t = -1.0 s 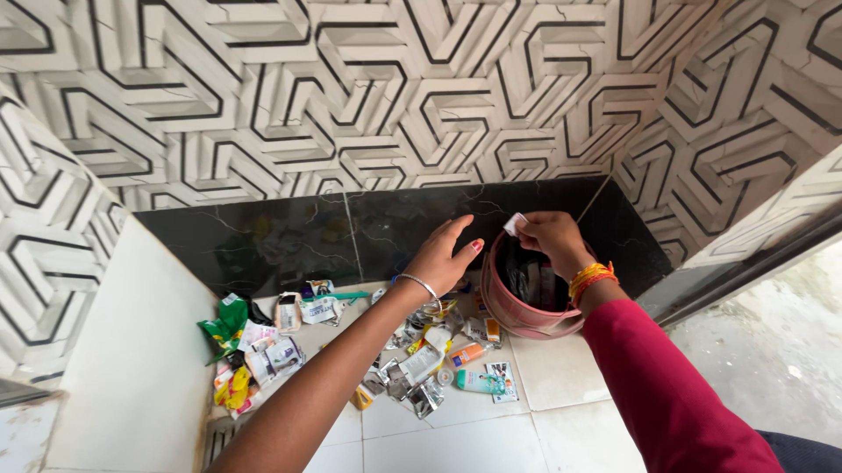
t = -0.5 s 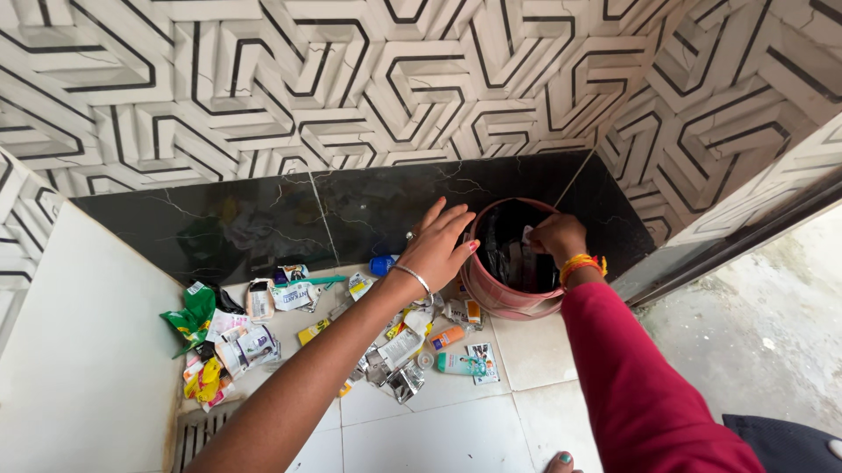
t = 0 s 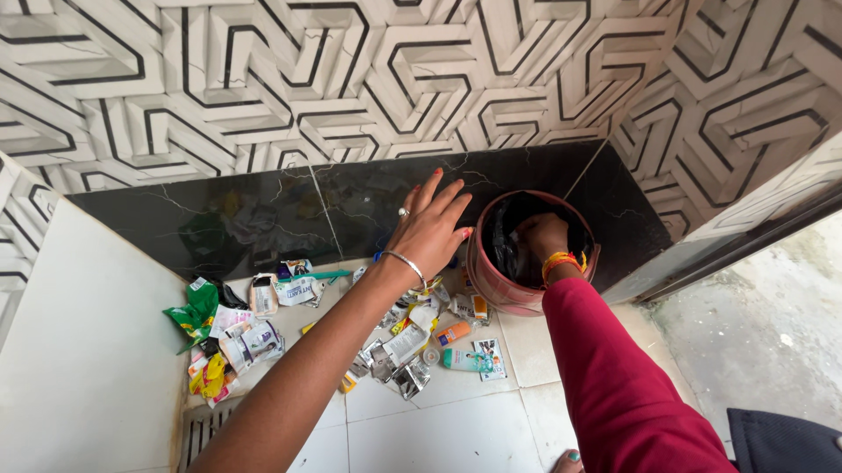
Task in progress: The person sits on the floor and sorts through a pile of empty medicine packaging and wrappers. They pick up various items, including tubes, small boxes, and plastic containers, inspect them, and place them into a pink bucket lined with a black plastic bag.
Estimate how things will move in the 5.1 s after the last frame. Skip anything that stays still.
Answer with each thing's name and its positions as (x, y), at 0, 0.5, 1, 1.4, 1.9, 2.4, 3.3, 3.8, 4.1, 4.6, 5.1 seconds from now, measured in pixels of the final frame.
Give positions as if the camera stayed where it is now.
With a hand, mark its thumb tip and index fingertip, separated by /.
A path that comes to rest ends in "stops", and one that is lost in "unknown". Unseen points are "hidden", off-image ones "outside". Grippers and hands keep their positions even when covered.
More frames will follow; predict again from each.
small printed foil sachet with a portrait: hidden hidden hidden hidden hidden hidden (322, 255) (275, 200) (287, 206) stops
left hand: (466, 233)/(464, 198) (456, 235)/(454, 194) (391, 245)/(384, 202) (340, 282)/(341, 246) (317, 290)/(337, 273) (321, 285)/(339, 276) (313, 249)/(295, 223) (270, 193)/(282, 188) (266, 192)/(285, 180) (256, 186)/(284, 170) (278, 198)/(290, 176)
right hand: (522, 237)/(520, 229) (522, 239)/(513, 233) (507, 193)/(506, 191) (408, 223)/(403, 220) (370, 276)/(353, 270) (374, 279)/(355, 279) (346, 233)/(331, 232) (298, 200)/(291, 159) (297, 186)/(281, 171) (303, 183)/(281, 178) (297, 199)/(285, 173)

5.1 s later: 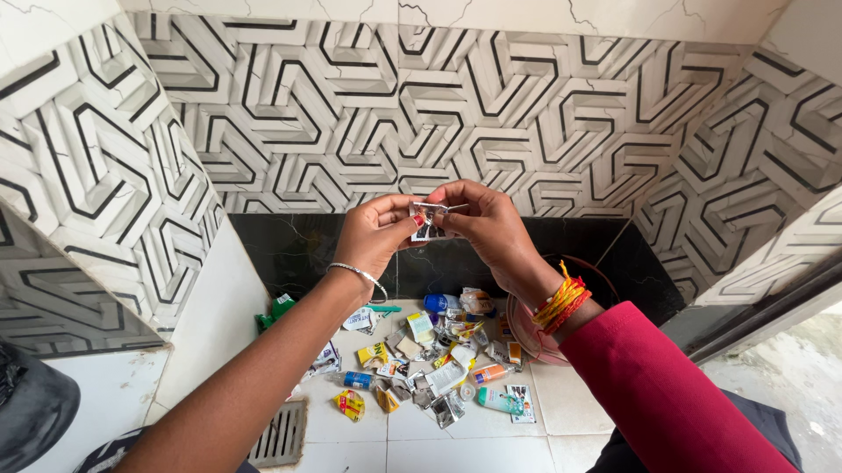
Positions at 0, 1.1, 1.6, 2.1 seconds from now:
small printed foil sachet with a portrait: (426, 219) (423, 206) stops
left hand: (420, 217)/(425, 206) (421, 217)/(417, 190) (416, 206)/(400, 179) (416, 210)/(395, 181)

